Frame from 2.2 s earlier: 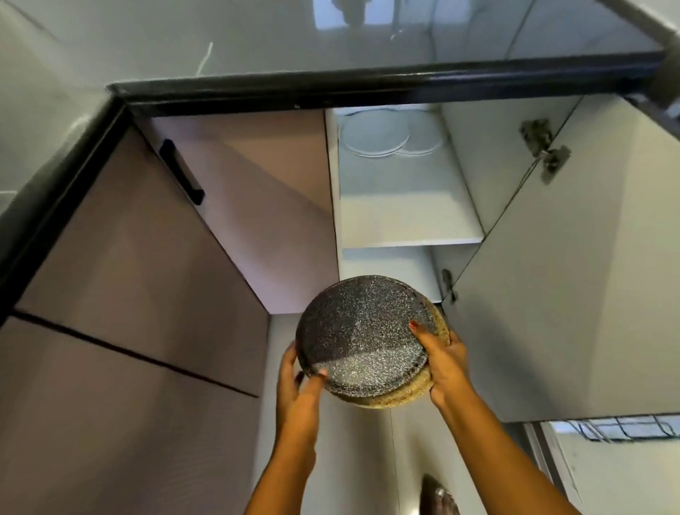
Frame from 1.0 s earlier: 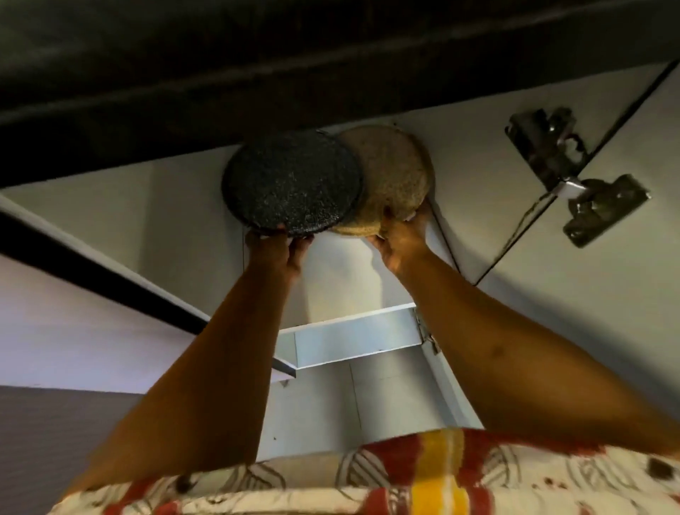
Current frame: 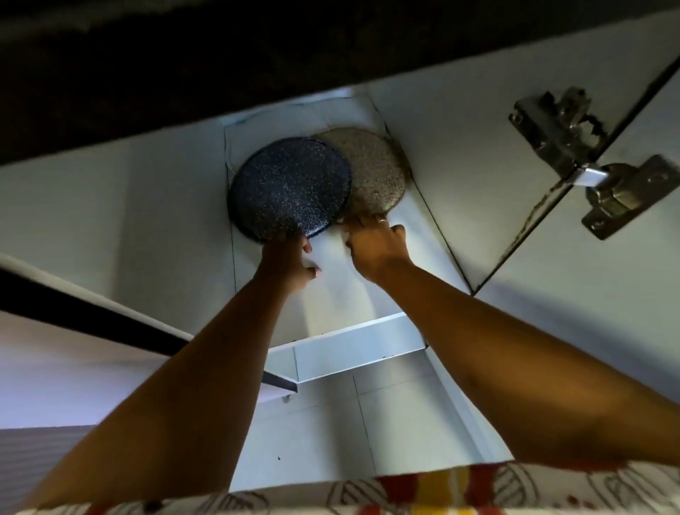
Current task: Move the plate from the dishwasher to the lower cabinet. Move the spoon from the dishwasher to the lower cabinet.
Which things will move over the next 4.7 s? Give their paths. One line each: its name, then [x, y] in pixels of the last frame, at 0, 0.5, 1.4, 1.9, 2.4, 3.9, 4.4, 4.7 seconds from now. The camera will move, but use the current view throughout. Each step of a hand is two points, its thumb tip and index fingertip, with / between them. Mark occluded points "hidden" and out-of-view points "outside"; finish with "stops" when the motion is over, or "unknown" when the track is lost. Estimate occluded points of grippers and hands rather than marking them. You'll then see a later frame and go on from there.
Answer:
left hand: [320, 268]/[305, 247] [315, 272]/[295, 229] outside outside outside [636, 308]/[615, 303] [607, 271]/[588, 267] outside/[662, 262]
right hand: [356, 241]/[344, 219] [357, 243]/[352, 219] outside/[454, 509] outside outside [648, 339]/[614, 310] outside outside

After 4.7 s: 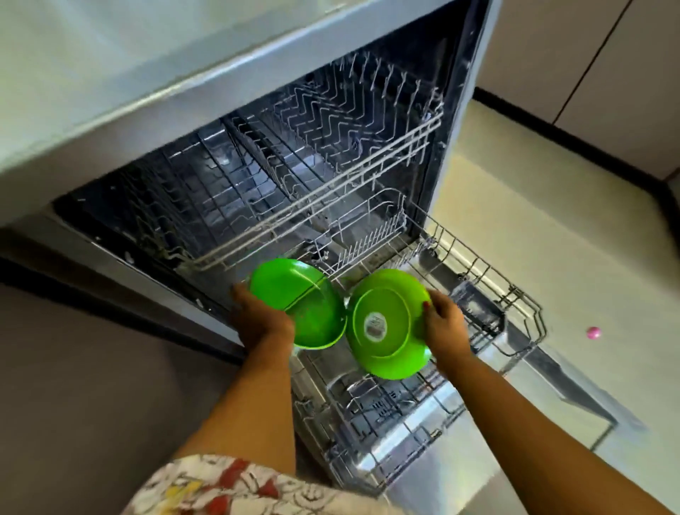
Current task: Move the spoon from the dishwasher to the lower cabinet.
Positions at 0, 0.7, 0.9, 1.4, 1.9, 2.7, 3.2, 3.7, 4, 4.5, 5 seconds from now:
green divided plate: [299, 303] outside outside outside outside outside outside outside outside outside outside
green plastic plate: [391, 324] outside outside outside outside outside [53, 304] [62, 307] [58, 291] [61, 283] [39, 289]
left hand: [260, 305]/[241, 285] outside outside outside outside outside outside outside outside outside/[25, 345] outside
right hand: [426, 302]/[419, 290] [493, 483]/outside outside outside outside [55, 368]/[59, 380] [75, 309]/[101, 297] [89, 318]/[112, 306] [83, 304]/[105, 292] [73, 296]/[104, 285] [41, 329]/[34, 300]

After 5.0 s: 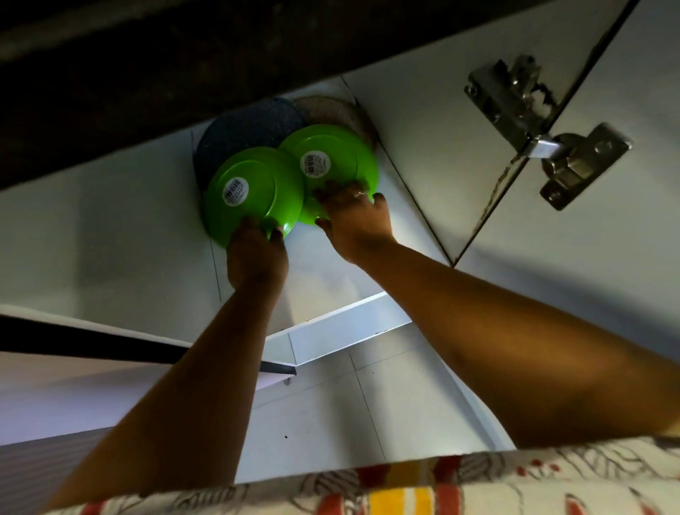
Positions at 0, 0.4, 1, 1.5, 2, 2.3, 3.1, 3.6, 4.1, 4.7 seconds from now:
green plastic plate: [329, 170] [340, 162] [346, 170] stops
left hand: [276, 227]/[255, 232] [311, 247]/[299, 218] [382, 347]/[360, 304] outside/[454, 440] outside outside outside outside outside/[677, 450] outside
right hand: [322, 217]/[316, 183] [336, 211]/[341, 173] [384, 298]/[389, 258] [491, 457]/[495, 386] outside outside outside outside outside outside

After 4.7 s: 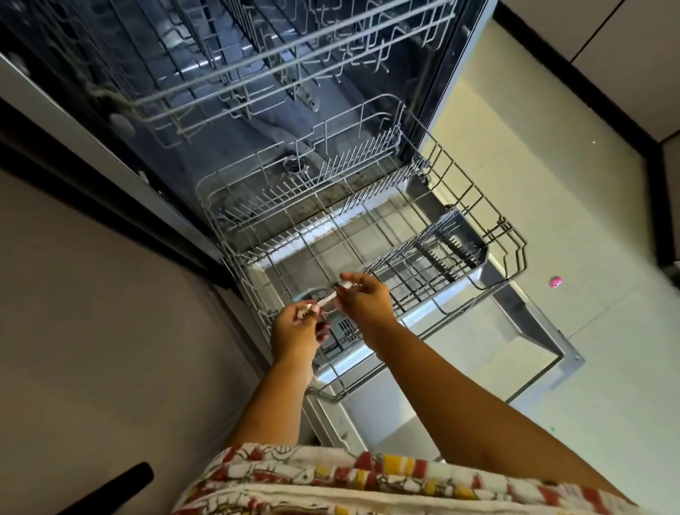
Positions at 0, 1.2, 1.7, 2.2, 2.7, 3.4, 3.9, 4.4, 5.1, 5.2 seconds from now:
small steel spoon: [324, 301] [297, 327] [301, 317] [303, 325] [329, 354] outside outside outside outside outside
small steel spoon: hidden [324, 303] [334, 298] [300, 321] [330, 348] outside outside outside outside outside
large steel spoon: hidden hidden hidden [325, 294] [349, 335] outside outside outside outside outside
left hand: [312, 311]/[314, 305] [296, 326]/[304, 322] [299, 317]/[305, 309] [298, 320]/[304, 315] [329, 348]/[335, 340] outside outside outside outside outside
right hand: [339, 291]/[339, 278] [338, 306]/[327, 307] [337, 299]/[330, 293] [336, 296]/[318, 287] [348, 330]/[349, 316] outside outside outside outside outside

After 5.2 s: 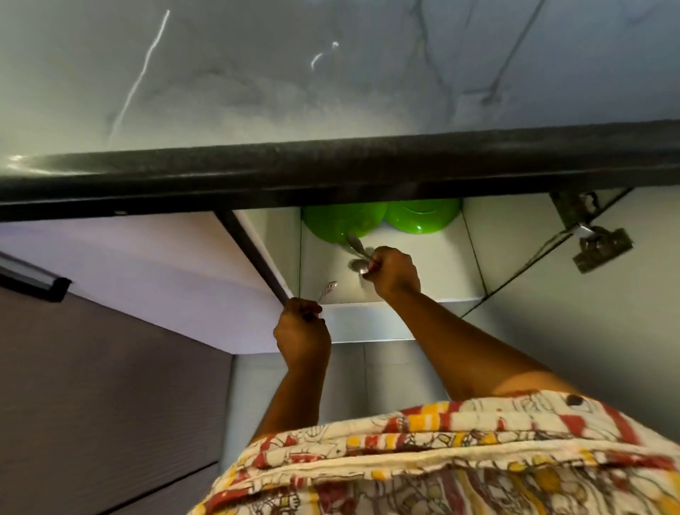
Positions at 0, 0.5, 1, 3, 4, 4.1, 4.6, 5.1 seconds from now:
small steel spoon: [321, 297] [316, 303] [323, 298] [334, 292] stops
small steel spoon: [367, 268] [350, 262] [344, 262] [347, 263] [331, 278] stops
large steel spoon: [364, 254] [350, 253] [359, 251] [356, 255] [337, 257] [335, 261] [334, 255] [333, 261]
left hand: [313, 313]/[316, 306] [308, 312]/[312, 307] [320, 307]/[324, 306] [322, 303]/[305, 289] [313, 296]/[322, 302] [315, 294]/[323, 296] [317, 288]/[321, 276] [314, 283]/[320, 279]
right hand: [364, 270]/[367, 263] [351, 266]/[348, 257] [344, 266]/[350, 263] [351, 266]/[355, 258] [338, 263]/[343, 255] [342, 266]/[343, 263] [333, 264]/[332, 257] [335, 265]/[330, 260]

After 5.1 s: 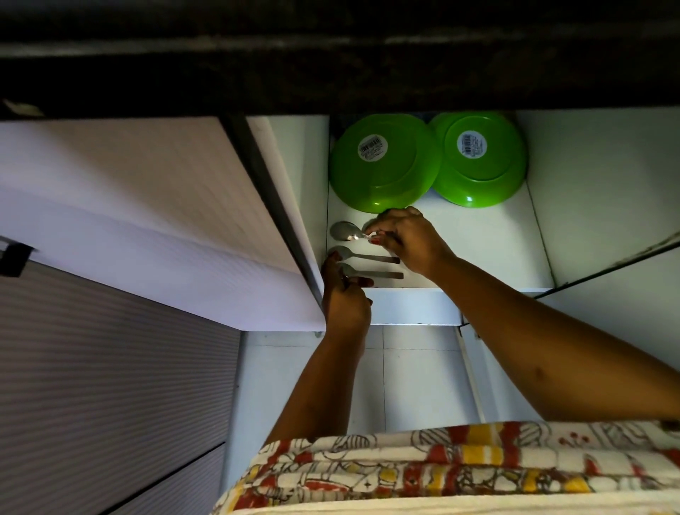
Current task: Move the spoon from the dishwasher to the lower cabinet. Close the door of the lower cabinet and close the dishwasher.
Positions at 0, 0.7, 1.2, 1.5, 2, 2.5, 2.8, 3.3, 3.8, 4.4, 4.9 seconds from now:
large steel spoon: [367, 235] [372, 234] [382, 240] [382, 240] [382, 240] [382, 240] hidden hidden hidden hidden hidden
cabinet door with black handle: [627, 313] [627, 313] [627, 313] [627, 313] [627, 313] hidden hidden outside outside [640, 372] [628, 322]
left hand: [347, 261]/[352, 257] [355, 275]/[338, 251] [395, 311]/[361, 270] [521, 496]/[486, 416] unknown
right hand: [370, 240]/[363, 234] [406, 220]/[390, 204] [525, 314]/[548, 287] [652, 489]/outside unknown

